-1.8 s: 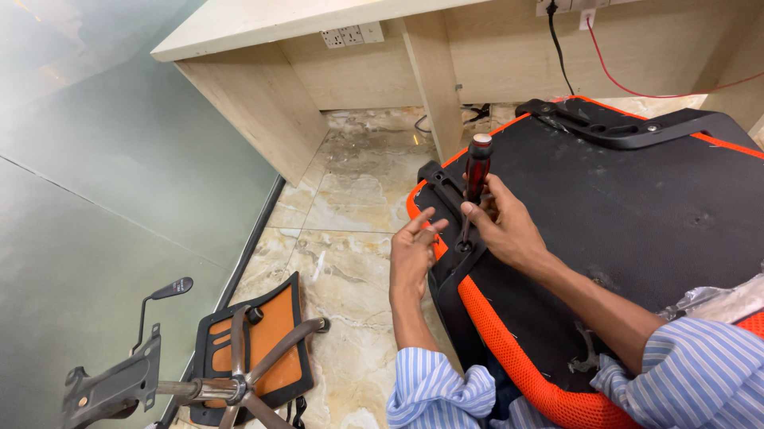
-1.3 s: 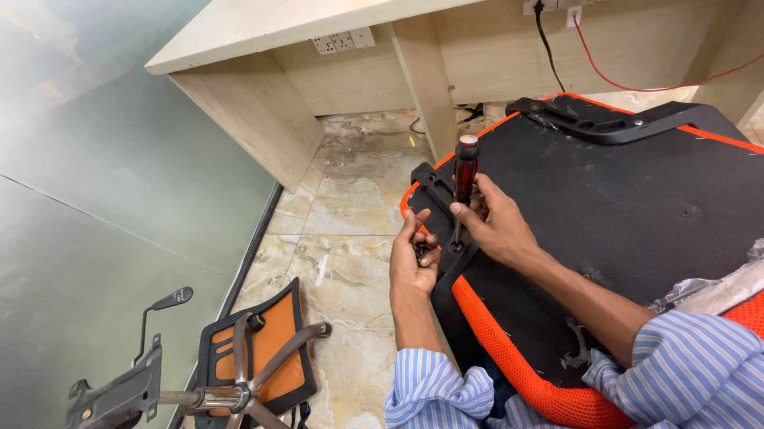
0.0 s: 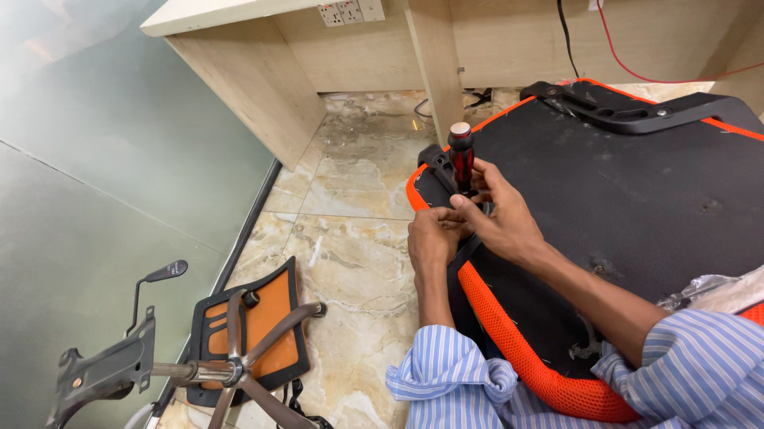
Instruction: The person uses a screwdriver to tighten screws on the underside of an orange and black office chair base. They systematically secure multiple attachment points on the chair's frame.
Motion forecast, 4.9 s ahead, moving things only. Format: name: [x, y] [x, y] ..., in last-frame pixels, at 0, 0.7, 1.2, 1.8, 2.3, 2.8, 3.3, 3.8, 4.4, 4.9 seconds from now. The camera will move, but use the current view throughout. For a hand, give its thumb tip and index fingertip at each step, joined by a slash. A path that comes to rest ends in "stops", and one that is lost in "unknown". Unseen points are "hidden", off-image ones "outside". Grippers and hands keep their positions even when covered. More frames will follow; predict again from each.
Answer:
red and black screwdriver: [462, 169] [462, 171] [454, 175] [455, 167] [448, 184] [467, 163] [482, 146] [491, 139] [485, 147] [483, 151]
left hand: [473, 226]/[465, 221] [472, 228]/[463, 222] [454, 218]/[452, 229] [455, 222]/[448, 228] [459, 222]/[456, 220] [472, 216]/[465, 220] [481, 203]/[479, 195] [493, 198]/[485, 195] [487, 202]/[485, 198] [482, 203]/[478, 200]
right hand: [455, 200]/[465, 161] [450, 210]/[468, 166] [442, 213]/[461, 166] [441, 209]/[464, 162] [444, 202]/[441, 166] [457, 185]/[469, 158] [471, 170]/[496, 142] [474, 162]/[499, 138] [469, 172]/[490, 139] [475, 171]/[484, 141]

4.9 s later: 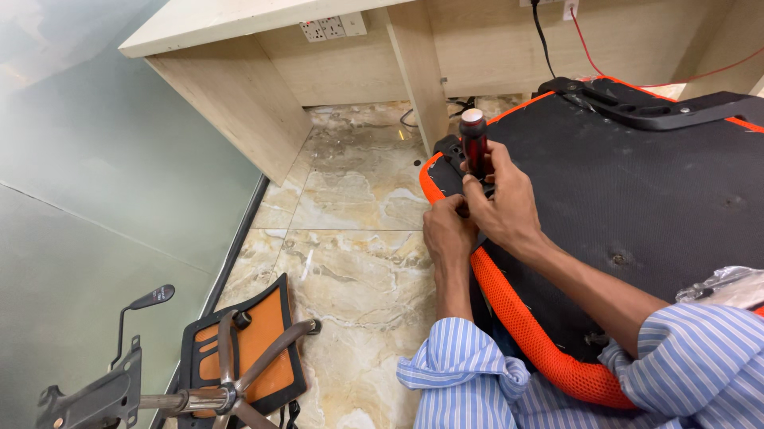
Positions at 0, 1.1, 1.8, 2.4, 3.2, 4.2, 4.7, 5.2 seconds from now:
red and black screwdriver: [475, 156] [491, 159] [486, 160] [483, 164] [505, 166] [484, 157] [485, 167] [491, 148]
right hand: [468, 176]/[475, 147] [468, 182]/[488, 156] [467, 182]/[486, 152] [465, 187]/[485, 154] [468, 186]/[488, 149] [476, 180]/[496, 134] [461, 193]/[476, 159] [479, 174]/[486, 140]

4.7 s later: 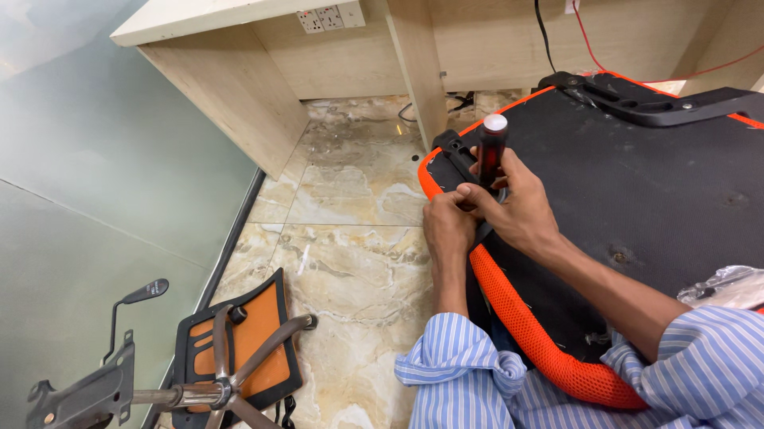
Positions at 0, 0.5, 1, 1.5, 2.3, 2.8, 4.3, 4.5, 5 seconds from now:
red and black screwdriver: [488, 162] [494, 143] [486, 148] [499, 153] [503, 154] [488, 146] [501, 155] [509, 151] [527, 150]
left hand: [484, 201]/[476, 198] [484, 206]/[481, 198] [487, 210]/[476, 205] [488, 204]/[480, 201] [491, 208]/[479, 203] [486, 213]/[480, 203] [489, 208]/[484, 207] [488, 208]/[485, 205] [466, 185]/[462, 186]
right hand: [462, 188]/[478, 154] [482, 169]/[490, 135] [481, 174]/[486, 143] [473, 177]/[485, 143] [469, 180]/[486, 141] [481, 174]/[494, 129] [474, 177]/[487, 144] [482, 172]/[497, 140] [492, 167]/[509, 137]

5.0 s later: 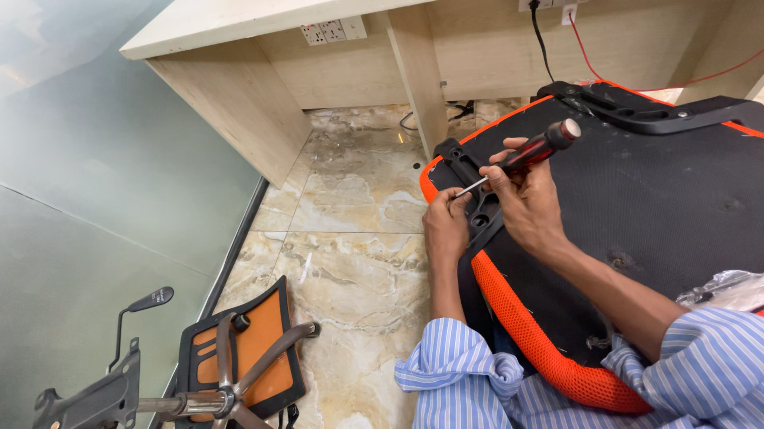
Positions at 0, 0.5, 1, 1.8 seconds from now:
red and black screwdriver: [525, 156] [548, 147] [555, 145] [552, 141]
left hand: [465, 191]/[461, 192] [405, 202]/[419, 202] [400, 203]/[415, 189] [433, 184]/[445, 182]
right hand: [491, 172]/[507, 143] [517, 153]/[531, 134] [536, 139]/[536, 130] [526, 137]/[531, 133]

